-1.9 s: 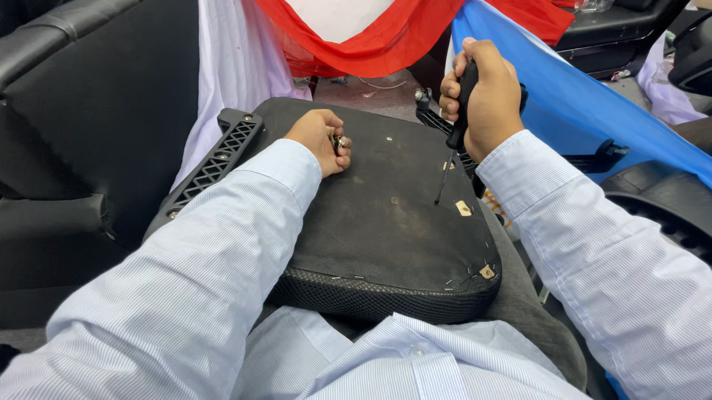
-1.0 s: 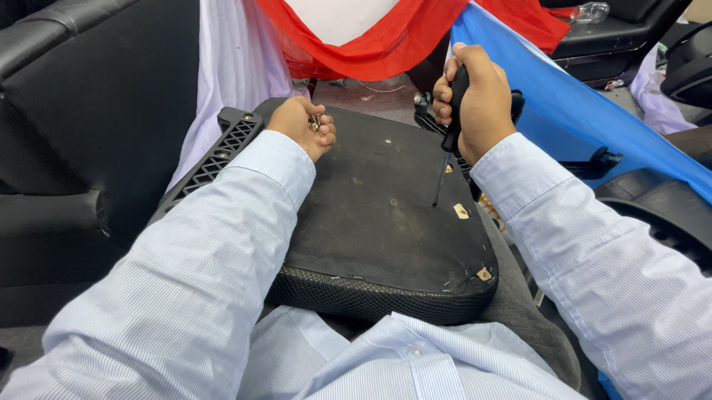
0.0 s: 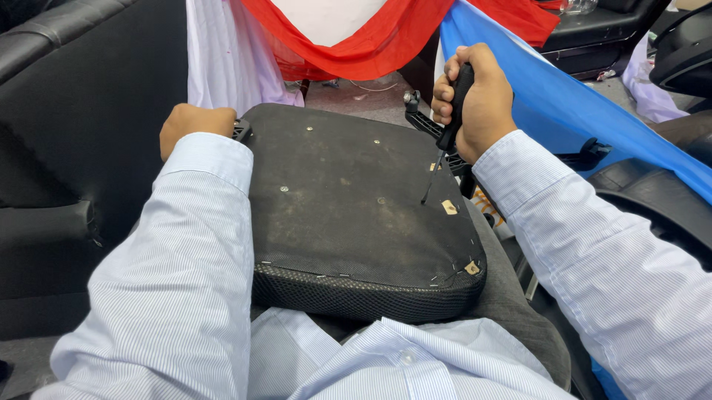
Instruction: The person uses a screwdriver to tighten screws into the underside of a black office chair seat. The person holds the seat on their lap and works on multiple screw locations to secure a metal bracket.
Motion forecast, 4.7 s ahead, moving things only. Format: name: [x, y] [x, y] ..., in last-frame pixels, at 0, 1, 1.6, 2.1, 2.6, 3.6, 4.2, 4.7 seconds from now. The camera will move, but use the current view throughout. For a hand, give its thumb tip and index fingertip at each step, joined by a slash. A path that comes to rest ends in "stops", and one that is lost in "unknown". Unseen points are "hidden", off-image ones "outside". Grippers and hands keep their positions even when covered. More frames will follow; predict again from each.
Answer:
black-handled screwdriver: [447, 137] [450, 140] [384, 131] [374, 140] [366, 130] [365, 130] [334, 128] [333, 129]
black office chair seat with armrest: [345, 211] [347, 214] [363, 225] [361, 225] [353, 227] stops
silver screw: [285, 189] [285, 189] [285, 189] [285, 189] [285, 189] [285, 189] [314, 209] [316, 209]
left hand: [228, 118]/[214, 130] [257, 137]/[224, 159] [265, 157]/[218, 166] [266, 136]/[229, 119] [316, 113]/[291, 117] [288, 92]/[273, 108] [295, 98]/[278, 112] [293, 97]/[281, 111]
right hand: [462, 51]/[459, 78] [451, 56]/[449, 81] [390, 22]/[394, 55] [374, 39]/[385, 73] [372, 15]/[371, 53] [383, 20]/[381, 59] [347, 8]/[337, 49] [349, 10]/[336, 51]

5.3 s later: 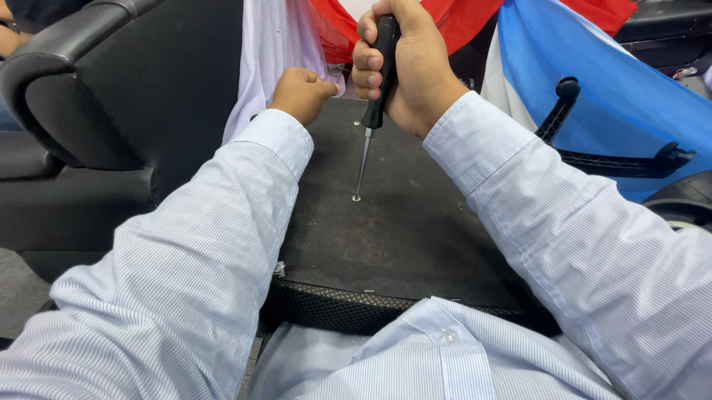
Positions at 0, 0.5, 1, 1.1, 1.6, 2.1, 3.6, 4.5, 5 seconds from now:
black-handled screwdriver: [373, 116] [358, 117] [363, 117] [363, 116] [358, 119] [364, 117] [377, 118] [372, 121] [361, 119]
right hand: [381, 3]/[376, 37] outside/[346, 42] [362, 6]/[357, 42] [359, 8]/[356, 44] [344, 5]/[358, 54] [364, 5]/[364, 52] [385, 8]/[394, 42] [383, 13]/[381, 38] [362, 3]/[355, 41]

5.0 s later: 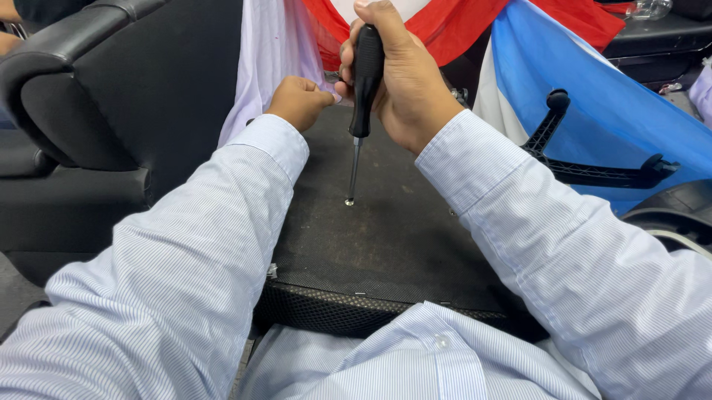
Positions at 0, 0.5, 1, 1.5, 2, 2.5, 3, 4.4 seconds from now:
right hand: [365, 9]/[357, 47] outside/[355, 42] [377, 9]/[370, 43] [362, 18]/[361, 59] [364, 19]/[365, 62] [373, 15]/[374, 59] [372, 12]/[366, 32] [389, 4]/[372, 47]

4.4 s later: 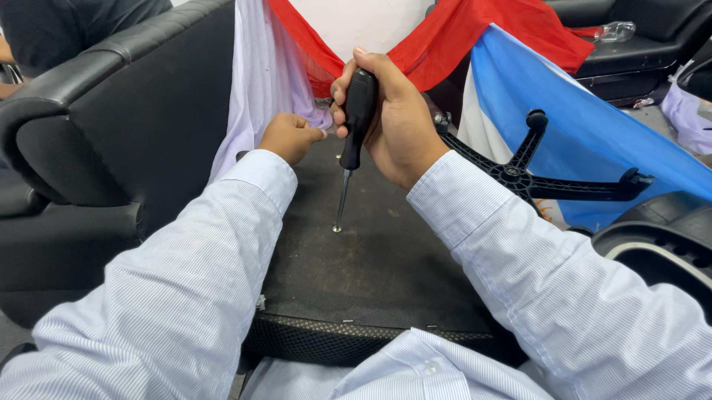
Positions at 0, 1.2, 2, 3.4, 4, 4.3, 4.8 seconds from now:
left hand: [323, 134]/[307, 146] [322, 138]/[305, 150] [322, 138]/[305, 149] [307, 138]/[309, 144] [305, 145]/[307, 147] [307, 141]/[309, 147] [309, 149]/[310, 156]
right hand: [365, 50]/[351, 87] [361, 47]/[331, 81] [363, 46]/[338, 82] [350, 49]/[327, 76] [359, 48]/[335, 80] [358, 39]/[334, 80] [348, 46]/[340, 81]

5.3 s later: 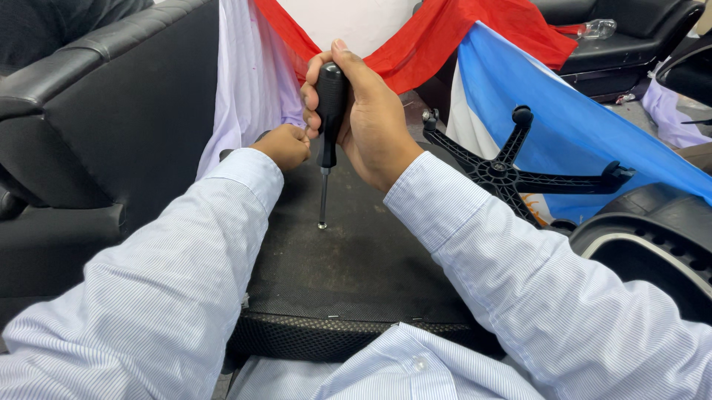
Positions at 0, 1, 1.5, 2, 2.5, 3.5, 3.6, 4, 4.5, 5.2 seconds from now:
left hand: [305, 155]/[301, 157] [305, 158]/[303, 160] [306, 158]/[303, 161] [306, 158]/[304, 160] [313, 140]/[318, 143] [306, 148]/[306, 154] [307, 151]/[306, 157] [305, 156]/[305, 162] stops
right hand: [342, 40]/[314, 82] [354, 44]/[330, 83] [336, 54]/[322, 77] [344, 51]/[322, 85] [302, 45]/[302, 80] [323, 43]/[307, 77] [323, 46]/[304, 85] [332, 46]/[321, 94] [325, 51]/[321, 71] [320, 55]/[318, 71]

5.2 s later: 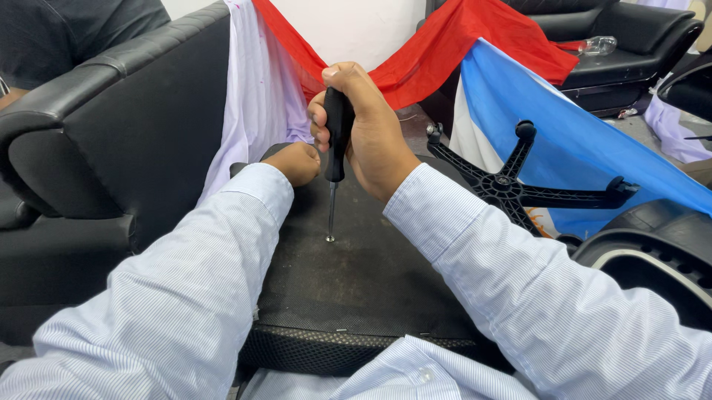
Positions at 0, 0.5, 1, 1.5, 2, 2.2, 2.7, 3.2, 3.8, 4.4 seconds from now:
right hand: [332, 73]/[329, 88] [342, 69]/[321, 95] [330, 67]/[334, 90] [352, 61]/[339, 91] [334, 68]/[329, 95] [338, 65]/[334, 97] [338, 63]/[328, 97] [337, 67]/[329, 101] [350, 68]/[344, 97] [354, 66]/[332, 91]

